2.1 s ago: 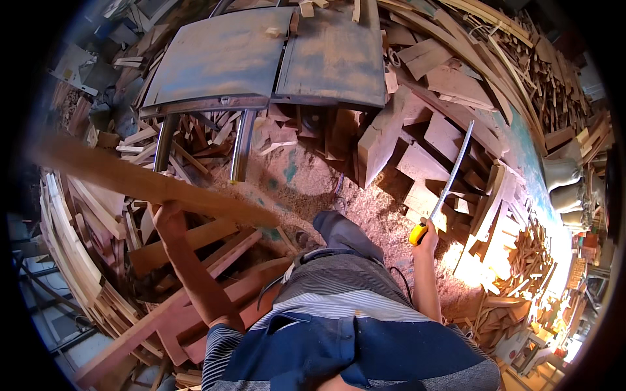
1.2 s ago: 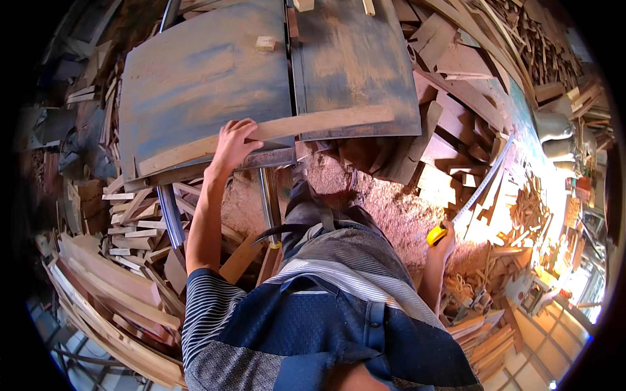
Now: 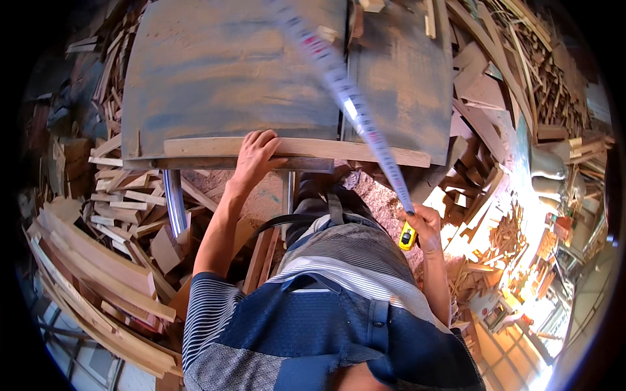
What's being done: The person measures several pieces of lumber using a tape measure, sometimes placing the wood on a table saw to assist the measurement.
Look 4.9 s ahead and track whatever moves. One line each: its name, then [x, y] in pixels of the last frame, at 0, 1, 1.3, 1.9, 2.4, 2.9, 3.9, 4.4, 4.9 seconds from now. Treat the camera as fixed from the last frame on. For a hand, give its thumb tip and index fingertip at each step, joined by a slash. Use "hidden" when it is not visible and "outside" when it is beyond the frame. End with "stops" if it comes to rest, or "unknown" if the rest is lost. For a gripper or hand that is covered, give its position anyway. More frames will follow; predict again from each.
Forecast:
yellow tape measure: [407, 236] [394, 236] [335, 187] [363, 168] [384, 171] [390, 171] [359, 204] [421, 240] [416, 243]
long narrow wooden plank: [296, 148] [302, 140] [296, 140] [305, 142] [313, 142] [317, 142] [326, 142] [328, 142] [333, 102]
sliding metal saw table: [235, 78] [235, 78] [235, 78] [235, 78] [235, 78] [235, 78] [235, 78] [252, 59] [258, 29]
left hand: [281, 160]/[278, 140] [236, 150]/[226, 139] [249, 172]/[245, 167] [269, 153]/[264, 125] [274, 150]/[273, 126] [276, 149]/[282, 126] [294, 190]/[294, 184] [278, 149]/[272, 123] [282, 108]/[272, 85]
right hand: [406, 215]/[399, 216] [389, 212]/[391, 221] [316, 168]/[322, 171] [346, 148]/[354, 148] [377, 148]/[381, 151] [386, 148]/[389, 151] [344, 184]/[342, 183] [425, 219]/[416, 220] [428, 226]/[421, 221]

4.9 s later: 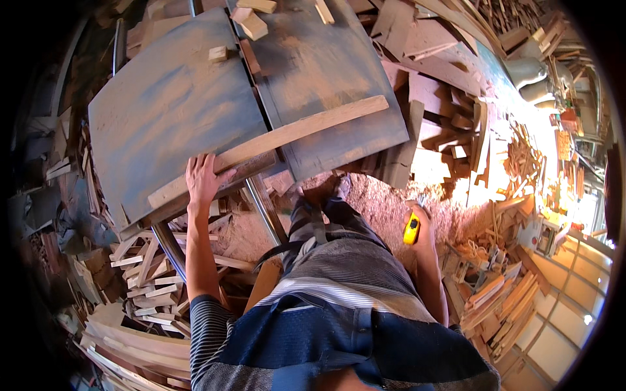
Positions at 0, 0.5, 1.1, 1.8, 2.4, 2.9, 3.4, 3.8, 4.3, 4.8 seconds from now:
yellow tape measure: [412, 230] [399, 237] [379, 144] [377, 110] [386, 196] [143, 227] [407, 226] [418, 273] [433, 309] [438, 303]
long narrow wooden plank: [266, 143] [238, 85] [199, 123] [221, 197] [220, 184] [220, 181] [238, 169] [398, 164] [454, 238] [464, 240]
short wooden offcut: hidden hidden [307, 54] [315, 78] [361, 128] hidden hidden hidden hidden hidden
sliding metal saw table: [178, 112] [166, 79] [169, 81] [175, 134] [168, 133] stops
left hand: [231, 169]/[213, 154] [211, 111]/[195, 96] [217, 129]/[201, 112] [244, 202]/[224, 185] [249, 183]/[230, 169] [250, 183]/[232, 166] [263, 202]/[246, 175] [423, 171]/[423, 167] [460, 218]/[462, 216] [469, 222]/[465, 219]
right hand: [415, 208]/[408, 206] [403, 216]/[399, 211] [365, 120]/[371, 105] [358, 100]/[358, 83] [369, 177]/[369, 164] [66, 214]/[73, 150] [393, 198]/[383, 190] [419, 254]/[420, 238] [449, 294]/[441, 286] [448, 288]/[439, 283]

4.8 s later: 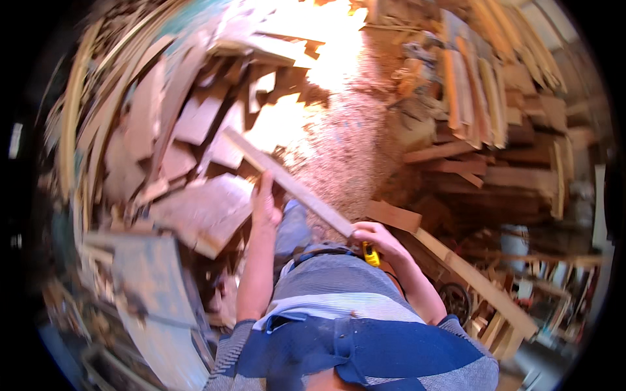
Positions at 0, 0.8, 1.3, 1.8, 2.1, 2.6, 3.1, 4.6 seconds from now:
yellow tape measure: [371, 254] [439, 173] [490, 140] [416, 109] [406, 93] [402, 62] [378, 53] [389, 62]
long narrow wooden plank: [291, 186] [452, 105] [491, 86] [486, 86] [486, 86] hidden hidden hidden
left hand: [269, 172]/[271, 170] [335, 134]/[333, 136] [300, 150]/[295, 153] [393, 93]/[393, 95] [391, 84]/[395, 83] [293, 45]/[293, 47] [282, 72]/[275, 85] [280, 47]/[262, 59]
right hand: [354, 233]/[347, 236] [455, 154]/[435, 147] [493, 120]/[496, 125] [406, 80]/[400, 82] [385, 71]/[379, 73] [387, 58]/[387, 63] [370, 48]/[368, 52] [386, 60]/[384, 63]

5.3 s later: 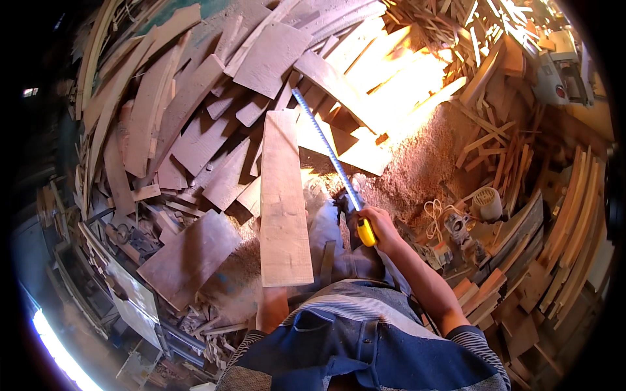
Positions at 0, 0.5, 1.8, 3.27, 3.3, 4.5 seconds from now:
yellow tape measure: [366, 233] [336, 238] [346, 357] [338, 324] stops
thick wide wooden block: [284, 195] [275, 206] [296, 263] [239, 289] [239, 289] [242, 296]
left hand: [265, 228]/[285, 210] [259, 236]/[281, 217] [271, 265]/[290, 248] [247, 308]/[235, 292] [248, 308]/[236, 291] [250, 309]/[239, 298]
right hand: [362, 213]/[357, 217] [325, 220]/[321, 227] [334, 344]/[328, 351] [326, 313]/[329, 316] [327, 313]/[330, 316] [329, 313]/[335, 314]

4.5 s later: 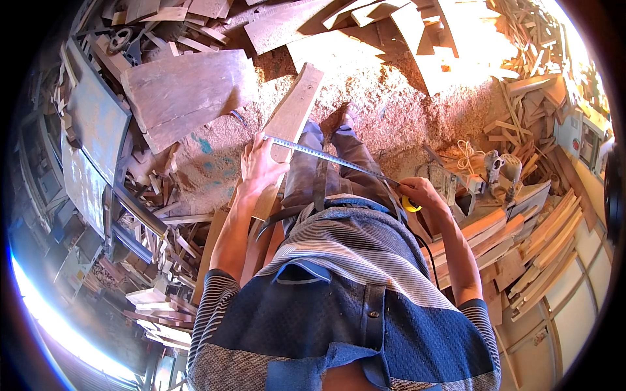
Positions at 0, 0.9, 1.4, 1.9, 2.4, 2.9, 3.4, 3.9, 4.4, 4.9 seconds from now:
yellow tape measure: [410, 203] [407, 203] [406, 203] [417, 202] [419, 201] [417, 203] [413, 199] [418, 201] [421, 219] [418, 215]
thick wide wooden block: [280, 139] [279, 144] [283, 143] [271, 134] [275, 129] [275, 133] [280, 136] [281, 141] [265, 123] [268, 117]
left hand: [285, 160]/[273, 141] [283, 166]/[271, 147] [283, 164]/[264, 136] [263, 137]/[274, 130] [260, 140]/[274, 136] [264, 141]/[277, 137] [279, 166]/[270, 147] [277, 156]/[272, 141] [236, 131]/[264, 124] [247, 127]/[276, 120]
right hand: [400, 187]/[402, 192] [398, 188]/[401, 191] [399, 187]/[398, 189] [410, 192]/[405, 189] [413, 186]/[408, 188] [412, 189]/[407, 190] [411, 180]/[406, 183] [414, 183]/[409, 185] [411, 202]/[406, 207] [407, 199]/[405, 207]

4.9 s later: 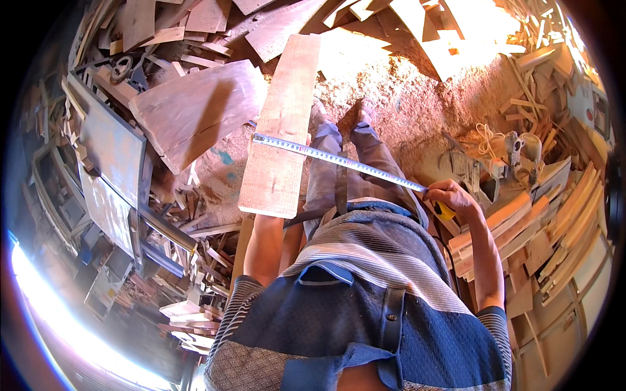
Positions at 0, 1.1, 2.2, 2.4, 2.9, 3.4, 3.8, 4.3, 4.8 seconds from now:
yellow tape measure: [443, 209] [440, 192] [445, 198] [443, 195] [420, 210] [405, 214] [395, 206] [372, 125] [361, 132]
thick wide wooden block: [283, 127] [286, 140] [277, 146] [264, 142] [246, 119] [234, 103] [233, 101] [257, 127] [239, 205]
left hand: [263, 139]/[292, 129] [257, 142]/[287, 133] [290, 163]/[277, 143] [273, 162]/[266, 148] [251, 130]/[252, 122] [240, 108]/[240, 104] [239, 108]/[239, 100] [232, 189]/[222, 168] [228, 259]/[218, 249]
right hand: [431, 195]/[430, 202] [440, 170]/[433, 174] [445, 180]/[440, 182] [443, 176]/[438, 179] [423, 187]/[416, 192] [408, 190]/[404, 197] [399, 182]/[393, 188] [373, 87]/[368, 92] [338, 96]/[338, 98]

